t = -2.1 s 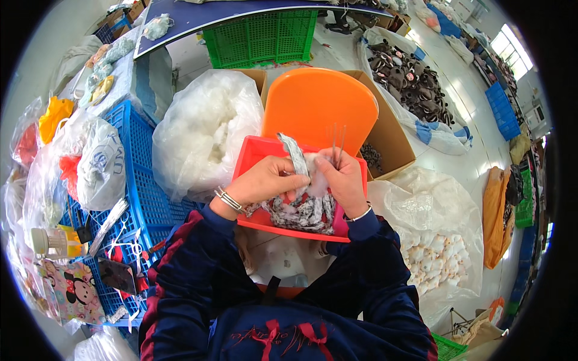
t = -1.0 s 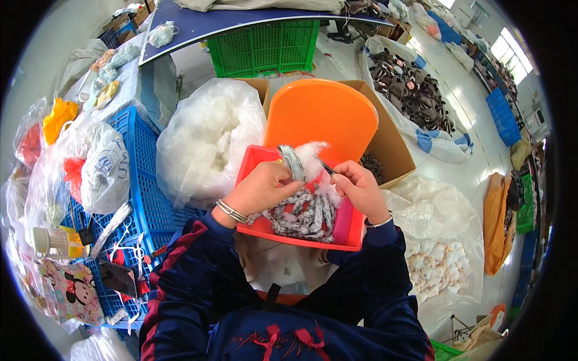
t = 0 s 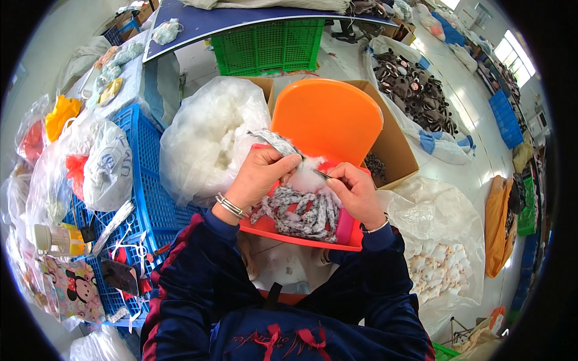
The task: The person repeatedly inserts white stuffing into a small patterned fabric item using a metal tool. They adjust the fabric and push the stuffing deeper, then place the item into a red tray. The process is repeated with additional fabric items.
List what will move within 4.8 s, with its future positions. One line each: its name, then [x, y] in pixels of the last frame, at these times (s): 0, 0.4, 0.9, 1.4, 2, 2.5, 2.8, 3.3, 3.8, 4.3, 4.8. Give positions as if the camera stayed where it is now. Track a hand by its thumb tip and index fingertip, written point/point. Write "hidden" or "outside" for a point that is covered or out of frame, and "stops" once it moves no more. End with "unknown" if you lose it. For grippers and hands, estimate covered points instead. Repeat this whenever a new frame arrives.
metal tweezers: [323, 175] [324, 176] [321, 177] [326, 171] [323, 178] [323, 177] [326, 178] [321, 179] [335, 160] [365, 142] [381, 135]
grey patterned fabric tube: [278, 143] [275, 142] [287, 147] [276, 142] [284, 154] [295, 161] [304, 166] [286, 150] [320, 185] [336, 183] [346, 178]
wad of white stuffing: [308, 173] [307, 173] [315, 176] [319, 169] [318, 172] [311, 183] [307, 182] [295, 173] [315, 215] stops
left hand: [296, 160]/[292, 172] [294, 160]/[293, 169] [307, 165]/[302, 180] [295, 152]/[295, 163] [308, 167]/[307, 177] [310, 170]/[310, 175] [301, 160]/[301, 163] [287, 148]/[291, 153] [325, 191]/[326, 203] [324, 183]/[329, 196] [325, 193]/[331, 198]
right hand: [329, 182]/[332, 182] [329, 183]/[331, 182] [322, 181]/[323, 182] [334, 180]/[341, 173] [324, 182]/[329, 183] [320, 183]/[325, 184] [324, 182]/[328, 184] [327, 191]/[327, 189] [324, 178]/[319, 183] [346, 155]/[344, 160] [363, 145]/[359, 150]

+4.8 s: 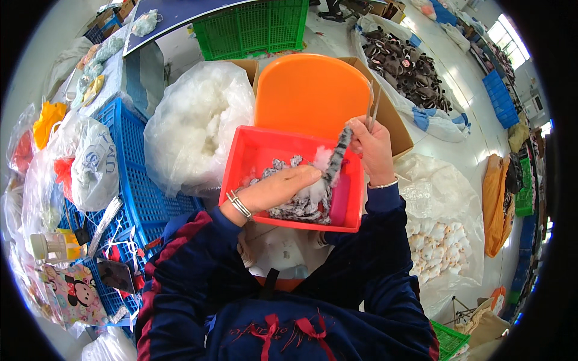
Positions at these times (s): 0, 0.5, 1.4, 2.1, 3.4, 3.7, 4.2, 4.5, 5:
metal tweezers: [372, 110] [340, 120] [312, 143] [394, 115] [269, 166] [258, 197] [254, 204] [276, 186] [332, 139]
grey patterned fabric tube: [337, 156] [320, 165] [244, 125] [361, 102] hidden hidden hidden hidden hidden
grey patterned fabric tube: hidden hidden hidden hidden hidden hidden hidden [275, 163] [294, 157]
wad of white stuffing: [312, 190] [312, 190] [312, 173] [303, 170] stops
left hand: [315, 173]/[322, 178] [325, 188]/[319, 191] [267, 124]/[269, 123] [254, 116]/[257, 122] [250, 115]/[257, 119] [259, 117]/[266, 121] [260, 118]/[265, 122] [257, 117]/[263, 124] [301, 152]/[299, 170]
right hand: [353, 121]/[349, 126] [321, 135]/[317, 136] [309, 162]/[312, 162] [393, 121]/[394, 119] [271, 185]/[277, 185] [267, 203]/[271, 200] [267, 208]/[264, 203] [295, 171]/[286, 168] [315, 155]/[306, 162]

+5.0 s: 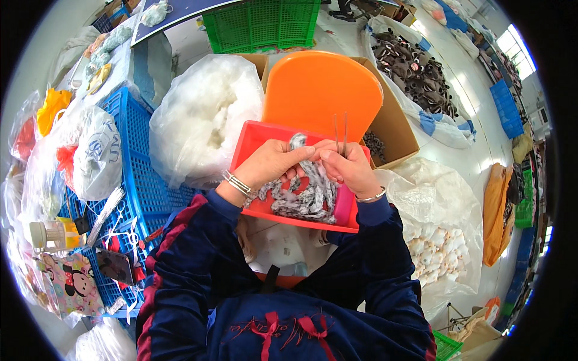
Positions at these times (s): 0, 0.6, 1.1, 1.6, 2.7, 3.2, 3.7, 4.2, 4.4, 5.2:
metal tweezers: [340, 137] [330, 143] [332, 144] [334, 145] [311, 139] [309, 144] [309, 145] [314, 148] [311, 151] [299, 145]
grey patterned fabric tube: [302, 153] [292, 145] [296, 138] [298, 138] [282, 115] [277, 113] [279, 114] [281, 114] [279, 121] [283, 120]
left hand: [310, 149]/[306, 167] [285, 127]/[277, 144] [279, 123]/[278, 132] [277, 124]/[279, 136] [290, 134]/[292, 141] [285, 132]/[288, 134] [286, 133]/[290, 132] [289, 138]/[285, 146] [290, 136]/[279, 151] [287, 125]/[295, 134]
right hand: [324, 152]/[314, 159] [317, 165]/[314, 171] [318, 163]/[323, 170] [321, 160]/[324, 169] [321, 152]/[322, 152] [321, 156]/[319, 153] [323, 156]/[325, 155] [327, 157]/[329, 156] [324, 159]/[326, 159] [306, 156]/[307, 158]

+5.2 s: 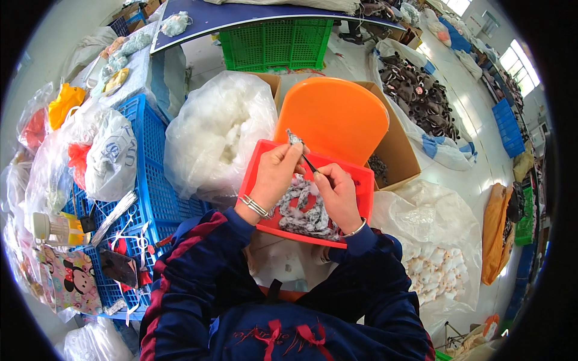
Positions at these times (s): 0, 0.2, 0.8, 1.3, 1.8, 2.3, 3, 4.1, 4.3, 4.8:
metal tweezers: [310, 165] [308, 164] [314, 163] [314, 167] [314, 169] [318, 162] [318, 166] [325, 172] stops
grey patterned fabric tube: [295, 141] [294, 138] [297, 138] [298, 128] [296, 135] [300, 130] [297, 137] [282, 141] stops
left hand: [300, 146]/[307, 155] [294, 138]/[305, 151] [299, 141]/[309, 150] [296, 148]/[296, 157] [300, 151]/[295, 160] [295, 141]/[303, 143] [301, 148]/[310, 150] [299, 162]/[300, 165] [299, 163]/[300, 166] [301, 165]/[297, 170]
right hand: [315, 176]/[317, 178] [314, 174]/[315, 176] [319, 174]/[320, 176] [321, 177]/[324, 179] [322, 178]/[324, 180] [326, 175]/[326, 176] [327, 177]/[327, 177] [336, 182]/[338, 182] stops

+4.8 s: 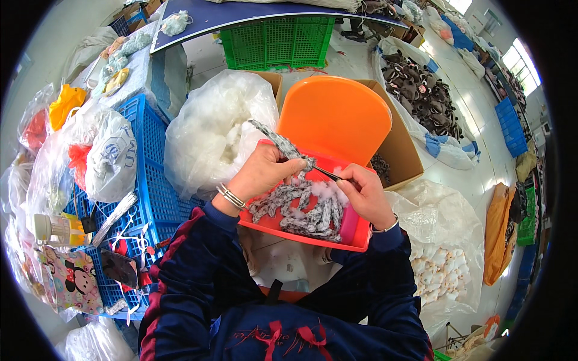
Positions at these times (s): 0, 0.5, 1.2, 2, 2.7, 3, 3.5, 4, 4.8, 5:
metal tweezers: [329, 174] [327, 179] [319, 176] [324, 175] [320, 172] [315, 170] [315, 169] [319, 172] [327, 170] [336, 167]
grey patterned fabric tube: [284, 145] [286, 149] [284, 143] [285, 145] [288, 136] [290, 138] [282, 136] [289, 140] [298, 143] [287, 137]
left hand: [302, 166]/[298, 170] [306, 171]/[302, 177] [309, 162]/[307, 169] [306, 164]/[303, 173] [308, 154]/[304, 162] [304, 153]/[306, 164] [301, 150]/[302, 156] [307, 158]/[311, 159] [312, 159]/[306, 173] [303, 146]/[301, 159]
right hand: [339, 183]/[342, 183] [339, 186]/[341, 186] [327, 186]/[327, 189] [331, 185]/[334, 181] [328, 183]/[331, 182] [322, 182]/[324, 184] [320, 179]/[323, 180] [324, 178]/[327, 181] [331, 178]/[331, 179] [350, 176]/[348, 176]

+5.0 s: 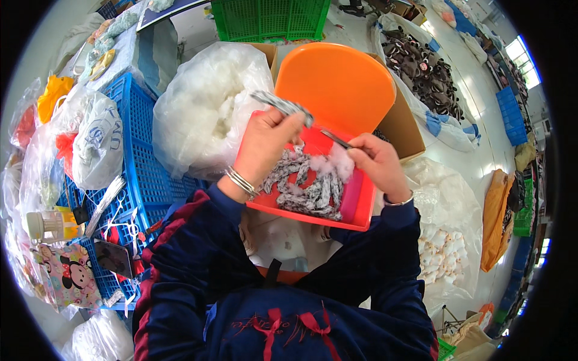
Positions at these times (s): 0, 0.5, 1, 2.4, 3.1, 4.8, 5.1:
metal tweezers: [337, 140] [339, 165] [334, 150] [334, 146] [331, 132] [329, 145] [372, 129]
grey patterned fabric tube: [284, 106] [261, 95] [290, 112] [293, 110] [269, 97] [313, 134] [303, 133]
wad of white stuffing: [335, 162] [335, 157] [322, 149] [331, 138] [305, 118] [322, 156] [306, 161]
left hand: [302, 116]/[300, 130] [278, 103]/[279, 113] [301, 123]/[303, 132] [307, 121]/[309, 130] [288, 106]/[293, 116] [319, 141]/[322, 146] [312, 131]/[317, 143]
right hand: [352, 150]/[350, 150] [343, 171]/[348, 167] [346, 158]/[349, 160] [342, 153]/[347, 151] [340, 148]/[343, 146] [325, 153]/[326, 155] [348, 146]/[347, 149]

